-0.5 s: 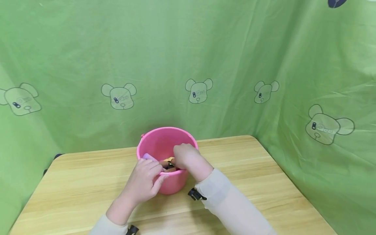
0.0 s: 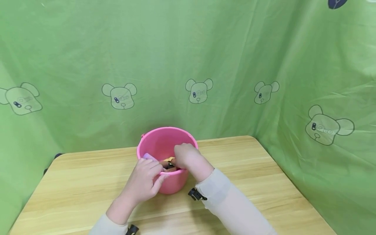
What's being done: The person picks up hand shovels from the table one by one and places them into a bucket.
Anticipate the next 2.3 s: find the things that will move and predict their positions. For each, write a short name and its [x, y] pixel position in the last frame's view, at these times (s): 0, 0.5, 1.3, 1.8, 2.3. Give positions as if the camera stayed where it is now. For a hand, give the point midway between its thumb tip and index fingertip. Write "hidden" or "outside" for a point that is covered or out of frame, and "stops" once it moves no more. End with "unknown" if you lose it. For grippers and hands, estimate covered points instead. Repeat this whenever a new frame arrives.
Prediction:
right hand: [185, 160] [186, 159] [184, 167] [183, 173] [183, 172]

